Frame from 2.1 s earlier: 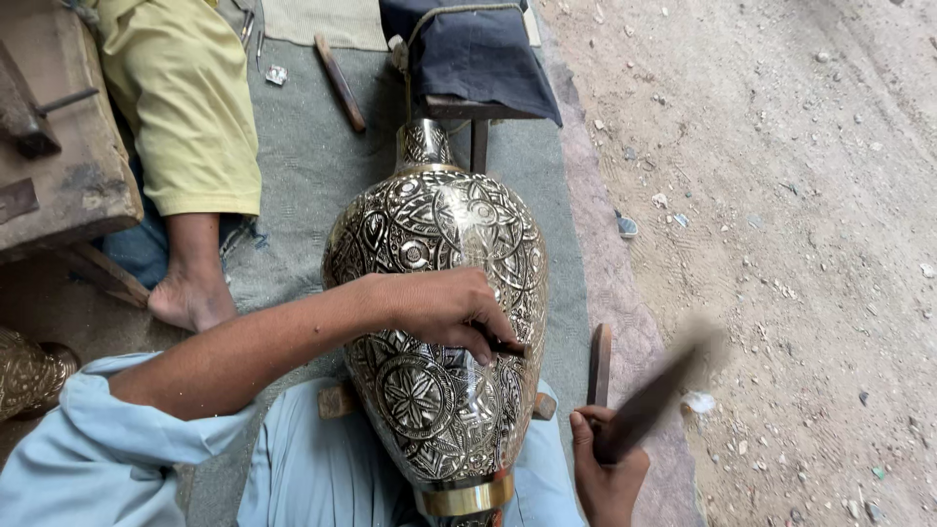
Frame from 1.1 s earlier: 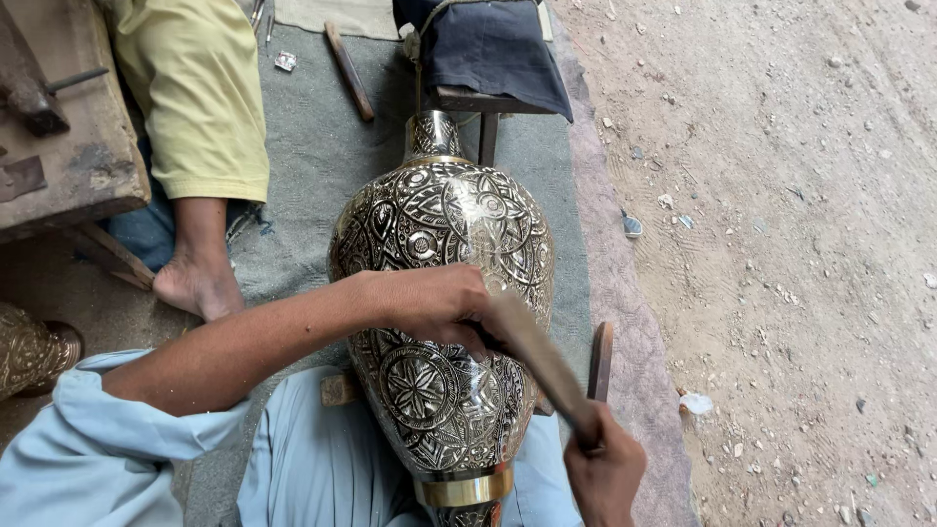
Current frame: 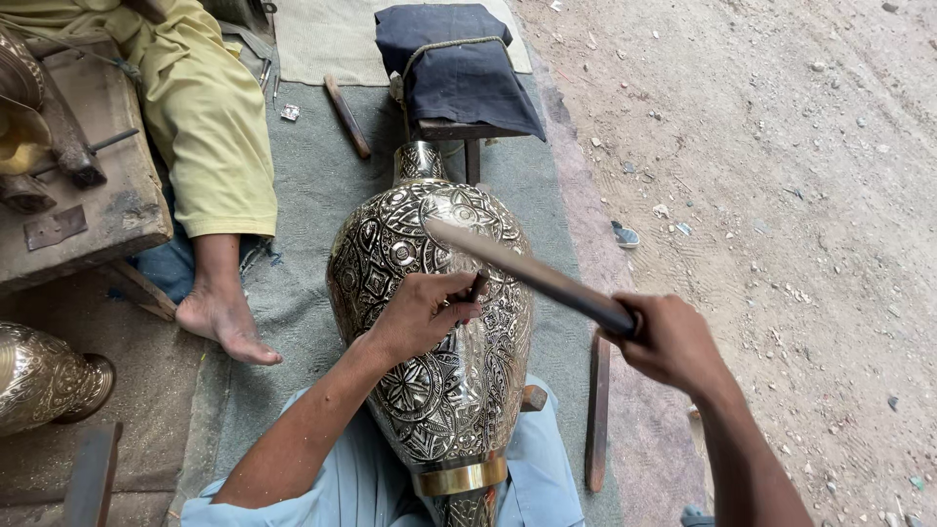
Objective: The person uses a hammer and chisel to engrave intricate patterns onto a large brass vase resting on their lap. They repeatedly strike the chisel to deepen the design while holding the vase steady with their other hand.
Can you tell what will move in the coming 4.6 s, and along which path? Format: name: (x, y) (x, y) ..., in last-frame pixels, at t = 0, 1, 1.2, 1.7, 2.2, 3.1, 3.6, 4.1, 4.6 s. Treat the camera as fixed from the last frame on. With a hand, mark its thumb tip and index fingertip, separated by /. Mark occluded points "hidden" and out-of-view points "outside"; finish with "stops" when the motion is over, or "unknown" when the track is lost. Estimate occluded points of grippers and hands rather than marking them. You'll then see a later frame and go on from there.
long flat wooden mallet stick: (534, 275) (581, 255) (570, 249) (528, 275) (572, 239) (520, 285) (582, 283) (513, 326) (489, 260)
small metal chisel: (476, 287) (473, 288) (470, 287) (472, 288) (472, 294) (469, 296) (460, 314) (397, 330) (394, 345)
left hand: (478, 309)/(477, 294) (479, 309)/(482, 288) (477, 311)/(478, 290) (473, 314)/(474, 291) (477, 314)/(482, 296) (472, 318)/(477, 299) (468, 335)/(472, 317) (405, 331)/(399, 328) (404, 340)/(396, 337)
right hand: (607, 336)/(607, 325) (588, 329)/(588, 331) (586, 333)/(587, 334) (596, 330)/(597, 324) (573, 317)/(579, 314) (610, 335)/(599, 326) (574, 343)/(577, 336) (549, 357)/(558, 347) (531, 245)/(540, 254)

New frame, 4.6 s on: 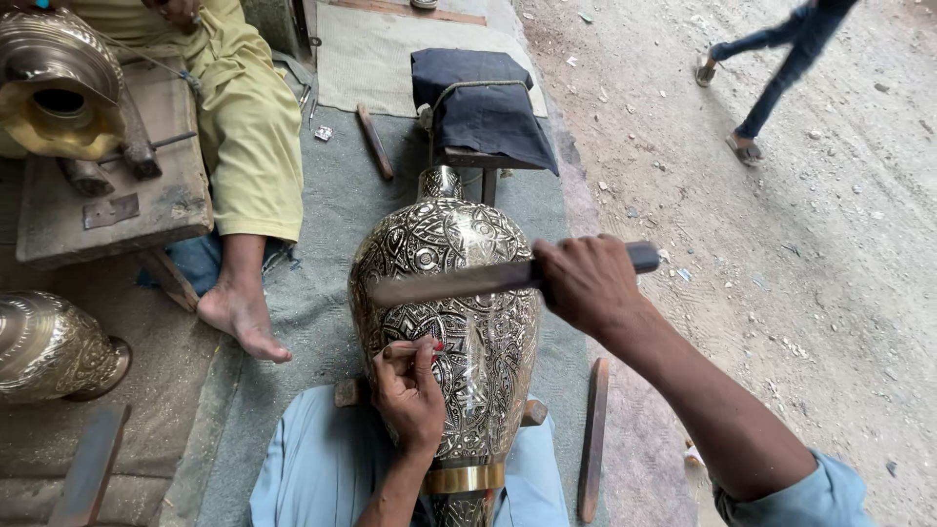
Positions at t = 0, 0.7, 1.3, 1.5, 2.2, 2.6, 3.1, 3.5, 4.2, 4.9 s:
long flat wooden mallet stick: (509, 275) (421, 347) (434, 342) (436, 329) (460, 333) (465, 336) (474, 303) (467, 315) (517, 326) (540, 295)
small metal chisel: (414, 348) hidden hidden hidden hidden hidden (421, 341) (418, 352) (405, 328) (393, 304)
left hand: (424, 344)/(417, 341) (429, 351)/(418, 346) (426, 349)/(418, 346) (429, 347)/(419, 341) (429, 349)/(417, 341) (434, 343)/(424, 337) (436, 343)/(430, 337) (439, 343)/(430, 333) (436, 348)/(430, 337) (408, 300)/(401, 300)
right hand: (551, 264)/(559, 273) (496, 316)/(495, 312) (510, 320)/(512, 324) (513, 308)/(514, 311) (531, 311)/(519, 305) (544, 315)/(531, 311) (567, 298)/(554, 289) (554, 303)/(543, 311) (564, 325)/(565, 318) (561, 305)/(582, 304)

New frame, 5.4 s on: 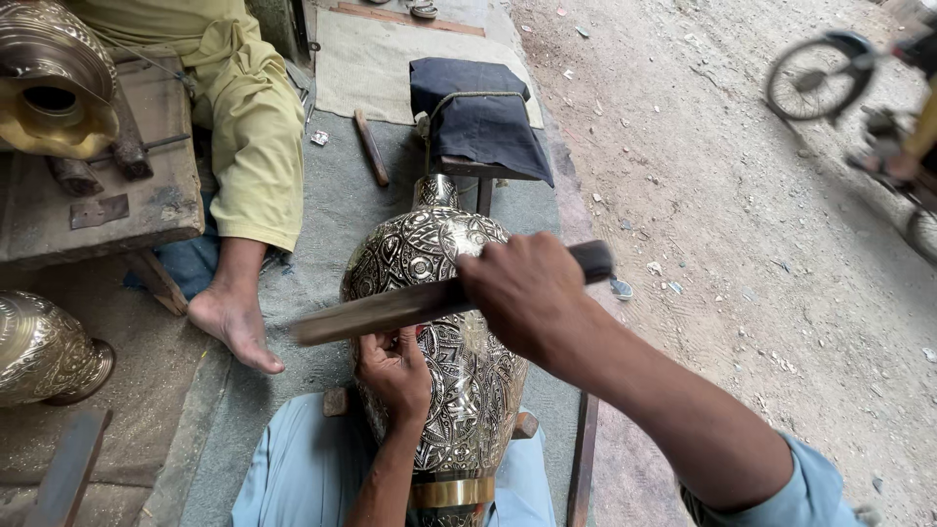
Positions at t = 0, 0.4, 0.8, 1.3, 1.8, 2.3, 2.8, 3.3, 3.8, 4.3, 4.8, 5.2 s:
long flat wooden mallet stick: (451, 296) (405, 309) (396, 305) (453, 293) (470, 284) (413, 284) (506, 276) (443, 271) (521, 274) (470, 229) (481, 177) (504, 277)
small metal chisel: hidden hidden hidden hidden (400, 317) (400, 314) (403, 307) (408, 304) (416, 303) stops
left hand: (406, 315)/(390, 306) (409, 320)/(392, 310) (410, 317)/(399, 313) (411, 314)/(400, 308) (416, 311)/(405, 304) (421, 311)/(414, 308) (424, 306)/(418, 307) (426, 306)/(421, 301) (431, 305)/(426, 295) (441, 309)/(435, 306) (438, 304)/(427, 286) (440, 307)/(432, 299)
right hand: (494, 287)/(496, 285) (464, 289)/(462, 280) (475, 291)/(467, 289) (493, 286)/(499, 285) (513, 280)/(521, 289) (497, 277)/(491, 288) (548, 273)/(545, 285) (525, 278)/(510, 280) (569, 270)/(569, 287) (541, 276)/(530, 273) (538, 269)/(550, 261) (558, 269)/(552, 286)

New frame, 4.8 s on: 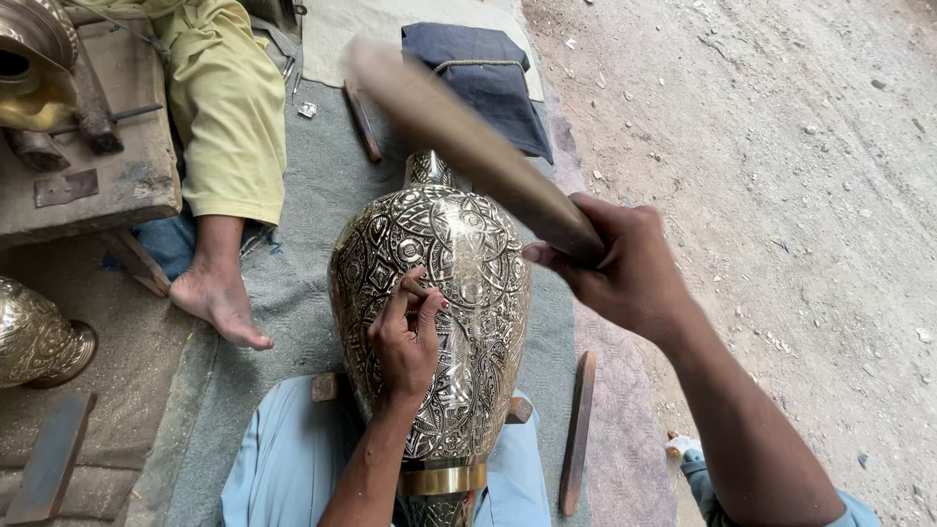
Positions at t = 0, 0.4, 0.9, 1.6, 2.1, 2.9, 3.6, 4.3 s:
long flat wooden mallet stick: (483, 158) (506, 264) (508, 249) (540, 269) (480, 256) (510, 244) (546, 276) (659, 398)
small metal chisel: (416, 288) (419, 291) (423, 283) (433, 287) (435, 284) (447, 289) (444, 293) (405, 391)
left hand: (436, 291)/(425, 272) (438, 294)/(430, 285) (443, 292)/(439, 286) (447, 291)/(441, 289) (450, 297)/(446, 287) (458, 299)/(457, 286) (461, 303)/(458, 297) (405, 403)/(419, 384)
right hand: (542, 257)/(554, 248) (562, 257)/(555, 274) (565, 261)/(553, 270) (596, 272)/(595, 287) (565, 286)/(549, 282) (564, 285)/(560, 273) (584, 300)/(579, 295) (553, 402)/(558, 399)

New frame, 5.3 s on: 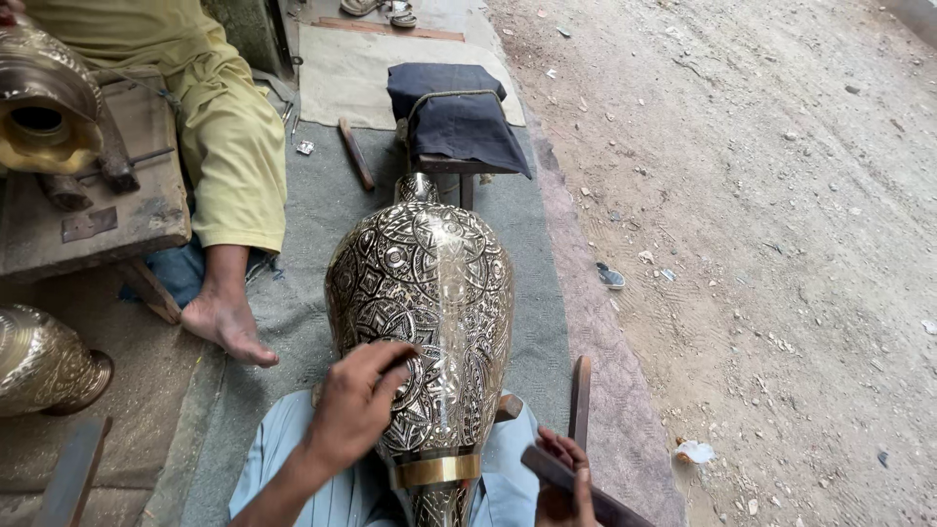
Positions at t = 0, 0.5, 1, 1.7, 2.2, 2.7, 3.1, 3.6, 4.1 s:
long flat wooden mallet stick: (593, 498) (751, 348) (659, 176) (497, 215) (498, 272) (526, 232) (524, 230) (503, 293) (570, 246)
small metal chisel: (404, 356) (432, 297) (448, 285) (444, 287) (448, 290) (456, 285) (454, 288) (455, 299) (461, 295)
left hand: (407, 366)/(415, 346) (441, 292)/(438, 289) (460, 300)/(457, 276) (458, 299)/(450, 296) (461, 303)/(455, 297) (465, 302)/(464, 288) (467, 301)/(464, 289) (469, 309)/(461, 306) (471, 313)/(463, 304)
right hand: (586, 469)/(564, 443) (612, 360)/(614, 373) (572, 290)/(595, 298) (553, 283)/(550, 283) (590, 301)/(576, 297) (560, 301)/(558, 299) (563, 310)/(563, 311) (594, 325)/(582, 321) (566, 320)/(566, 317)

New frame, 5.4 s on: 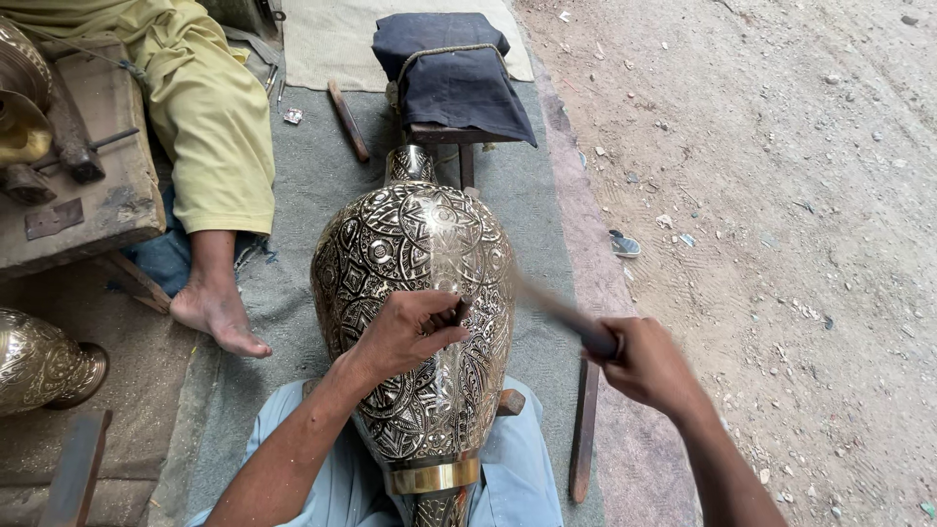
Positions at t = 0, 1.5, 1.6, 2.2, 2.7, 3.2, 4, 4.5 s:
long flat wooden mallet stick: (565, 313) (530, 303) (589, 278) (605, 299) (561, 352) (558, 319) (547, 334) (635, 349)
small metal chisel: (460, 312) (477, 322) (473, 325) (474, 329) (476, 335) (474, 337) (478, 343) (474, 348)
left hand: (468, 332)/(458, 322) (473, 346)/(476, 330) (474, 346)/(474, 328) (470, 352)/(468, 341) (471, 359)/(473, 348) (473, 360)/(475, 341) (469, 369)/(475, 352) (466, 373)/(469, 360)
right hand: (588, 356)/(590, 350) (576, 370)/(579, 364) (561, 358)/(562, 358) (562, 377)/(562, 376) (576, 396)/(578, 398) (570, 387)/(574, 381) (565, 401)/(579, 398) (560, 405)/(561, 407)

